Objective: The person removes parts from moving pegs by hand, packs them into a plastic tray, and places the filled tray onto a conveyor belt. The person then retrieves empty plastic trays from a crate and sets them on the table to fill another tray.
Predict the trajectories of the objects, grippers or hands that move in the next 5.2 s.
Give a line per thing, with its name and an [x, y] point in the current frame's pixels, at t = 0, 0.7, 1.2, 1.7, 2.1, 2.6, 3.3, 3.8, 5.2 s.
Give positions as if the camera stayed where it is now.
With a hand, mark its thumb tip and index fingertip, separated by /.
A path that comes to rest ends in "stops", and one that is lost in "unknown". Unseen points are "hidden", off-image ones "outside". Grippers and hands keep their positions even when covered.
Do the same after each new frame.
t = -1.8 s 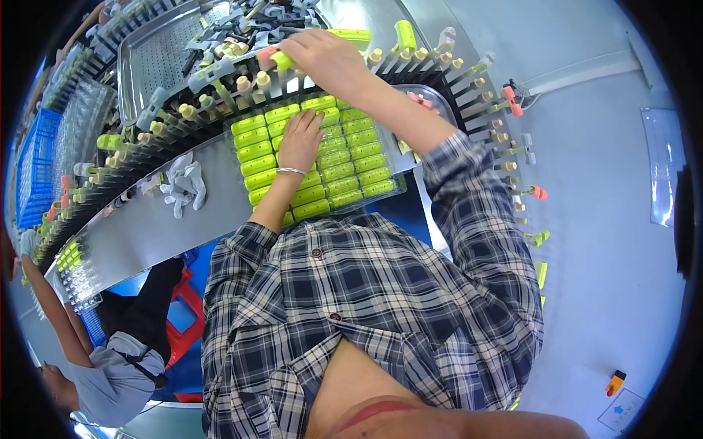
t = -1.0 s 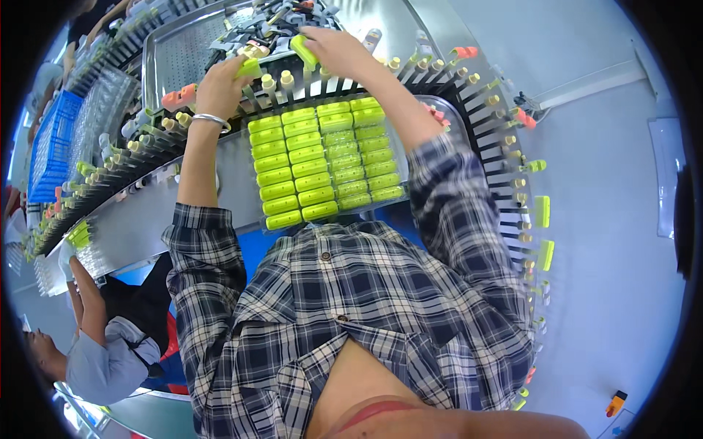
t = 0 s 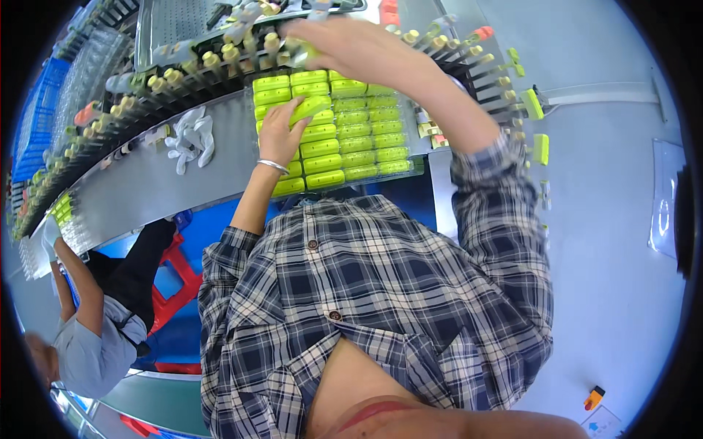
lime green plastic shell: [311, 108] [333, 95] [331, 97] [331, 97] [331, 97] hidden hidden hidden hidden
lime green plastic shell: [304, 49] [365, 69] [372, 73] [372, 73] [372, 73] hidden hidden hidden hidden
lime green plastic shell: [533, 104] [533, 104] [533, 104] outside [349, 13] [342, 98] hidden hidden hidden
lime green plastic shell: [542, 149] [542, 149] [542, 149] outside [379, 3] [371, 74] [378, 82] [378, 82] hidden
lime green plastic shell: hidden [608, 246] [608, 246] [608, 246] [608, 246] [608, 246] [608, 246] outside hidden
lime green plastic shell: hidden [587, 310] [587, 310] [587, 310] [587, 310] [587, 310] [587, 310] outside [362, 77]
left hand: [314, 119]/[308, 98] [325, 103]/[326, 88] outside [362, 7]/outside [341, 29]/[346, 5] [335, 119]/[340, 102] [432, 16]/[439, 3] outside [324, 127]/[315, 94]
right hand: [315, 57]/[306, 35] [352, 105]/[348, 83] [353, 101]/[352, 77] [417, 4]/outside [385, 12]/[387, 9] [373, 87]/[367, 66] [423, 71]/[426, 49] [487, 11]/outside [332, 109]/[338, 79]

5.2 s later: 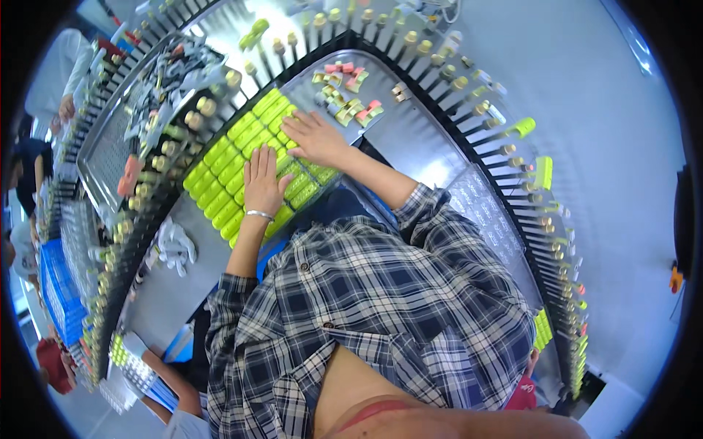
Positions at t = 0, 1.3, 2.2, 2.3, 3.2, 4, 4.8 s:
lime green plastic shell: [524, 127] hidden hidden hidden [253, 202] hidden hidden
lime green plastic shell: [544, 172] [299, 27] [281, 172] [280, 181] [266, 179] hidden [300, 147]
lime green plastic shell: hidden [512, 146] [512, 146] [512, 146] [512, 146] [344, 8] [288, 202]
lime green plastic shell: hidden hidden [542, 245] [542, 245] [542, 245] [542, 245] [459, 89]
left hand: [288, 173]/[269, 148] [246, 35]/[252, 23] [173, 66]/[170, 61] [175, 72]/[175, 63] [259, 202]/[250, 188] [310, 14]/outside [295, 213]/[287, 193]
right hand: [289, 155]/[284, 126] [296, 37]/[297, 33] [277, 189]/[260, 176] [279, 198]/[261, 185] [278, 181]/[272, 176] [510, 107]/[514, 100] [480, 84]/[483, 66]

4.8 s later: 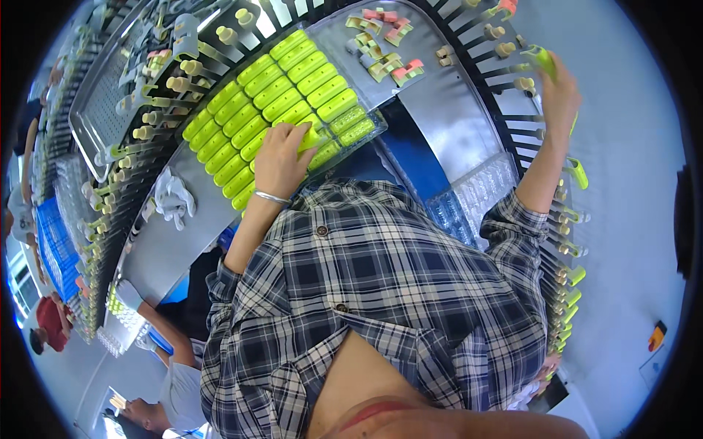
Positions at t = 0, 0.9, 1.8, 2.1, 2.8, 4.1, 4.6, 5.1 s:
lime green plastic shell: [308, 137] [228, 178] [228, 178] [228, 178] [228, 178] hidden hidden hidden
lime green plastic shell: [542, 60] [251, 142] [251, 142] [251, 142] [251, 142] [251, 142] hidden hidden
lime green plastic shell: [588, 273] [588, 273] hidden [68, 95] [184, 201] hidden hidden hidden
lime green plastic shell: [578, 172] [578, 172] outside hidden hidden [169, 126] stops
clear plastic tray: [472, 198] [472, 198] [472, 198] [472, 198] [472, 198] [472, 198] [373, 101] [387, 95]
left hand: [313, 150]/[309, 126] [420, 56]/[434, 42] outside [165, 73]/[152, 56] [220, 201]/[201, 182] [201, 157]/[192, 144] [292, 110]/[288, 108] [305, 85]/[312, 88]
right hand: [542, 69]/[548, 53] [451, 111]/[459, 92] outside outside [136, 31]/[133, 28] [281, 90]/[272, 73] [452, 122]/[453, 122] [341, 131]/[343, 119]

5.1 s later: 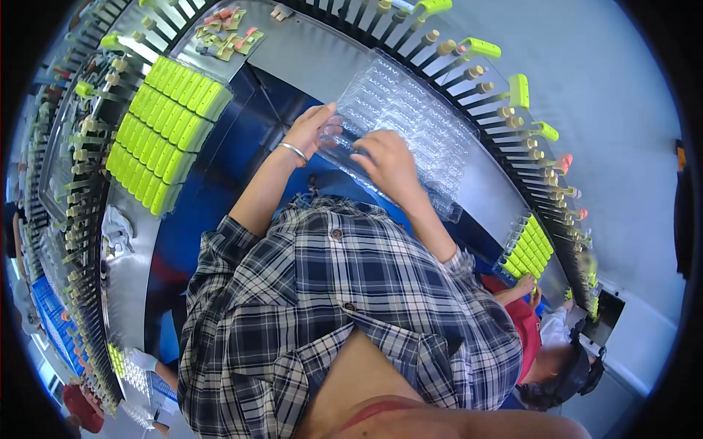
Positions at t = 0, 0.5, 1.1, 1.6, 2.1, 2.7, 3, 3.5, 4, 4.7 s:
clear plastic tray: [401, 132] [395, 134] [403, 131] [410, 137] [467, 122] [254, 86] [234, 117] [230, 118] [270, 142] [270, 142]
lime green plastic shell: hidden hidden hidden hidden hidden hidden hidden [130, 62] [117, 105] [172, 127]
lime green plastic shell: hidden hidden hidden hidden hidden hidden hidden [172, 17] [136, 74] [170, 109]
left hand: [332, 105]/[335, 110] [337, 113]/[341, 113] [338, 106]/[346, 106] [360, 126]/[347, 102] [349, 132]/[338, 121] [365, 142]/[358, 142] [356, 166]/[352, 157] [123, 196]/[127, 192] [121, 108]/[116, 97] [189, 128]/[182, 113]
right hand: [357, 156]/[361, 145] [349, 163]/[347, 157] [356, 154]/[355, 147] [367, 136]/[372, 133] [577, 307]/[564, 274] [214, 197]/[215, 203] [221, 218]/[221, 218] [203, 218]/[200, 213] [148, 73]/[133, 59] [190, 112]/[180, 93]

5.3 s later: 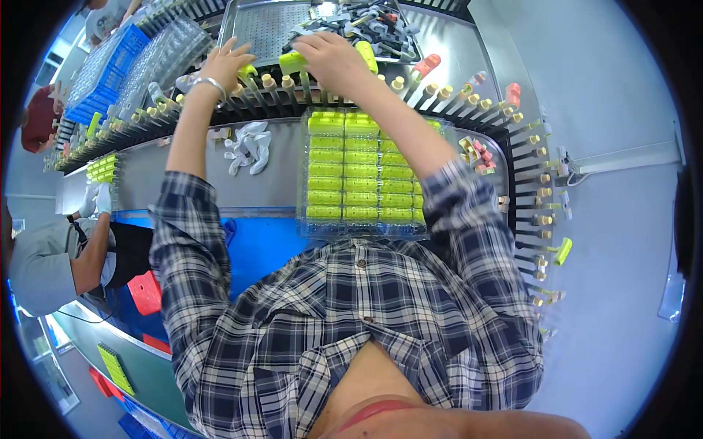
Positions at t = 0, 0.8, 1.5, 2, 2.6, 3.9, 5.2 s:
lime green plastic shell: [247, 72] [239, 93] [315, 136] [381, 121] hidden hidden hidden
lime green plastic shell: [292, 61] [371, 116] [386, 153] stops
lime green plastic shell: [562, 251] [562, 251] [562, 251] [562, 251] [478, 102] [361, 170] hidden
lime green plastic shell: hidden hidden [570, 307] [570, 307] [575, 207] [545, 169] hidden
left hand: [230, 76]/[252, 55] [242, 100]/[235, 79] [301, 149]/[302, 135] [383, 119]/[386, 108] [440, 96]/[435, 79] [354, 180]/[361, 161] [369, 192]/[360, 173]
right hand: [308, 67]/[300, 55] [367, 128]/[367, 104] [375, 145]/[374, 125] [494, 75]/[495, 70] [577, 194]/[585, 187] [536, 171]/[545, 160] [444, 208]/[445, 187]

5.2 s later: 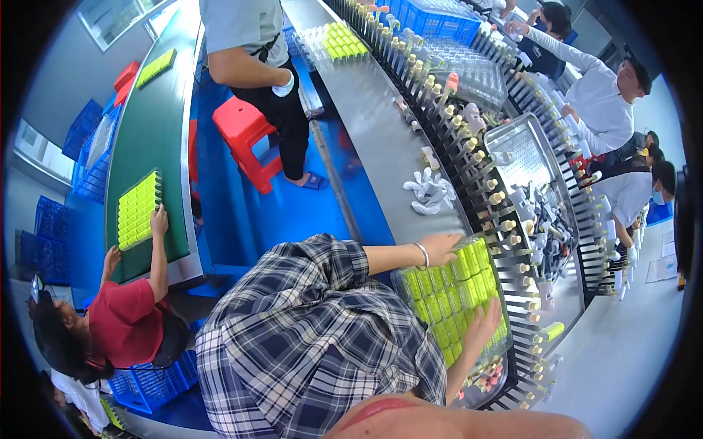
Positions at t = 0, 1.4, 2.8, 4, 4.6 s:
lime green plastic shell: [552, 330] [541, 223] [482, 279] [498, 274] [498, 274]
lime green plastic shell: hidden hidden hidden [548, 289] [530, 231]
left hand: [457, 256]/[464, 241] [516, 193]/[525, 192] [476, 284]/[481, 280] [467, 251]/[473, 246] [535, 241]/[538, 226]
right hand: [480, 310]/[493, 299] [519, 370]/[533, 369] [474, 317]/[488, 306] [479, 296]/[486, 289] [509, 328]/[517, 326]

